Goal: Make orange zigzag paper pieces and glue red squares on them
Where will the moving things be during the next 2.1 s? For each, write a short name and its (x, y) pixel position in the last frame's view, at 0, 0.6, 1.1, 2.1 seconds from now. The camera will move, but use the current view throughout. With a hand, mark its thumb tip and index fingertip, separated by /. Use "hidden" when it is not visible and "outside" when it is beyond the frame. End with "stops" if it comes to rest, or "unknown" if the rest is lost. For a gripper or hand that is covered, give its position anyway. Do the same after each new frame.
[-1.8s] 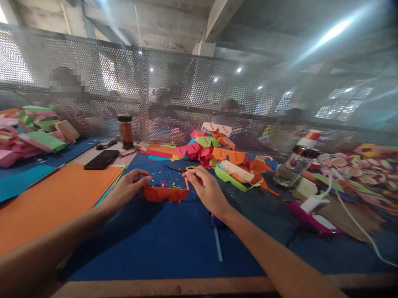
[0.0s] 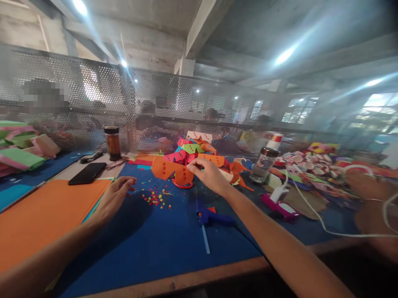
orange paper glasses: (172, 171) (211, 140) (211, 156) (211, 160)
right hand: (188, 165)/(188, 169) (221, 137)/(222, 134) (220, 151)/(220, 148) (218, 154)/(218, 151)

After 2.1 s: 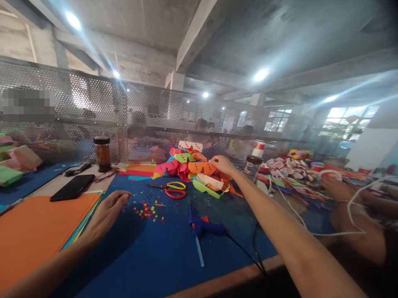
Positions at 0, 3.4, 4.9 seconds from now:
left hand: (130, 193)/(131, 196) outside outside
right hand: (208, 162)/(209, 159) (42, 227)/(39, 219) (26, 268)/(22, 272)

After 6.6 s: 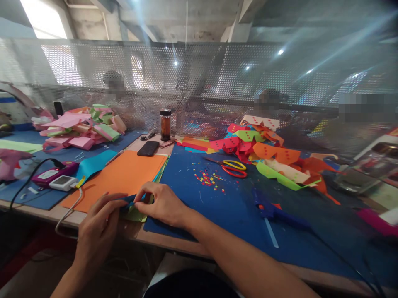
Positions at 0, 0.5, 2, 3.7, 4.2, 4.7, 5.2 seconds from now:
blue paper sheet: (129, 201) (126, 199) (128, 196) (188, 168) (203, 165) (212, 163) (218, 161)
blue hot glue gun: (275, 213) (275, 213) (275, 213) (275, 213) (275, 213) (278, 219) (296, 214)
right hand: (137, 204)/(136, 205) (137, 201)/(136, 203) (140, 201)/(135, 200) (238, 154)/(237, 152) (290, 189)/(285, 182) (295, 225)/(291, 218) (317, 217)/(310, 207)

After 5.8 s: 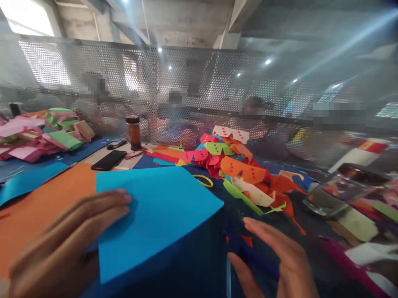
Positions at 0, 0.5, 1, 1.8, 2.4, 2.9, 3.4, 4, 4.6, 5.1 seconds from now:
blue paper sheet: (152, 214) (127, 257) (135, 229) (139, 224) (139, 221) stops
left hand: (111, 234)/(132, 212) (81, 296)/(104, 281) outside/(138, 277) outside/(155, 252) (148, 290)/(159, 242) (147, 290)/(158, 244) (147, 291)/(158, 243) (147, 289)/(159, 244) (150, 292)/(159, 244) (153, 289)/(161, 243)
right hand: (235, 251)/(244, 227) outside (182, 287)/(178, 295) (189, 292)/(184, 270) (191, 294)/(186, 268) (209, 297)/(202, 273) (219, 296)/(208, 286) (216, 291)/(206, 285) (214, 290)/(206, 288) (213, 294)/(206, 290)

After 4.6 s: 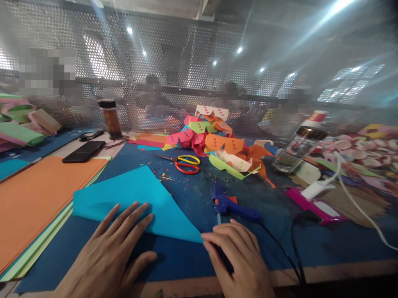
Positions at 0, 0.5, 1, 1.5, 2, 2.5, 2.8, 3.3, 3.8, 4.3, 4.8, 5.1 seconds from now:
left hand: (153, 258)/(156, 216) (155, 255)/(158, 215) (155, 255)/(158, 215) (157, 257)/(158, 215) (156, 260)/(161, 219) (156, 261)/(161, 218) (156, 261)/(160, 219) (154, 261)/(161, 219) (154, 261)/(162, 221) stops
right hand: (211, 239)/(204, 239) (210, 242)/(204, 241) (212, 242)/(204, 241) (214, 243)/(204, 242) (217, 243)/(206, 241) (221, 243)/(204, 240) (222, 244)/(204, 242) (220, 246)/(206, 244) (213, 238)/(209, 246) (211, 238)/(212, 249) stops

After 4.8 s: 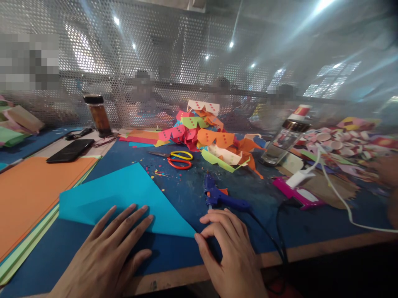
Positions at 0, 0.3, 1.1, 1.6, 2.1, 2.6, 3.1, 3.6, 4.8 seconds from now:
left hand: (150, 255)/(157, 217) (150, 256)/(157, 217) (150, 256)/(159, 220) (149, 256)/(158, 219) (149, 254)/(157, 220) (149, 255)/(157, 220) (149, 253)/(157, 218) (147, 247)/(153, 216) (139, 222)/(146, 210)
right hand: (204, 230)/(204, 240) (204, 230)/(205, 242) (208, 236)/(202, 237) (215, 237)/(199, 236) (215, 239)/(197, 239) (216, 243)/(197, 243) (216, 244)/(196, 244) stops

